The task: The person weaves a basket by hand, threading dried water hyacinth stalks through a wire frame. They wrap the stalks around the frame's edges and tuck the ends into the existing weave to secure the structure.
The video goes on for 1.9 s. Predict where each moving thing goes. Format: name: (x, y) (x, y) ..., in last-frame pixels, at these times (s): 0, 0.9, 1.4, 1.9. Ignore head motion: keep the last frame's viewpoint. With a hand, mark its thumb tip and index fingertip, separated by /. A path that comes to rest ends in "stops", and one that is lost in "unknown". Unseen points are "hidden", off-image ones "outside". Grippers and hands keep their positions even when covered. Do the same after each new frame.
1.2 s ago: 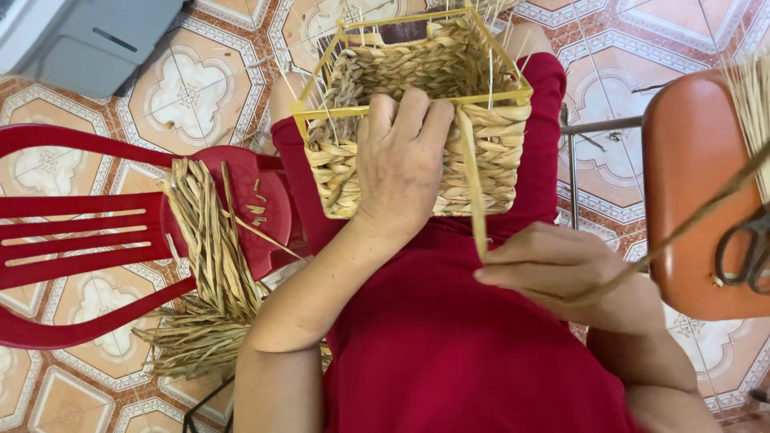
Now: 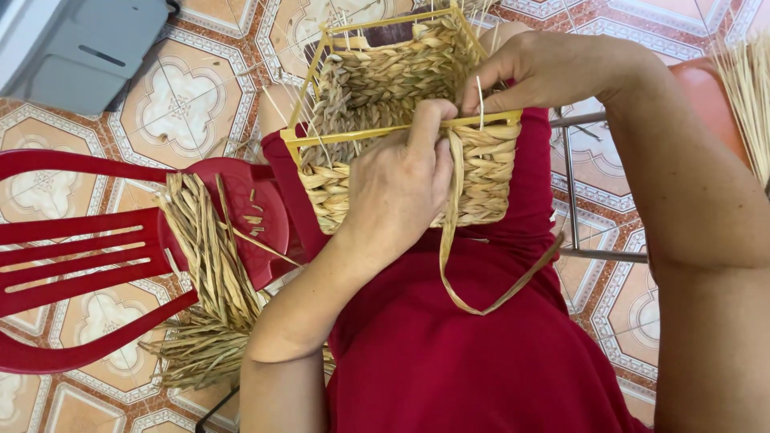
left hand: (446, 145)/(446, 114) (469, 139)/(480, 120) (476, 144)/(475, 141) (470, 144)/(486, 142)
right hand: (480, 115)/(469, 117) (504, 124)/(491, 111) (525, 145)/(512, 123) (503, 150)/(501, 128)

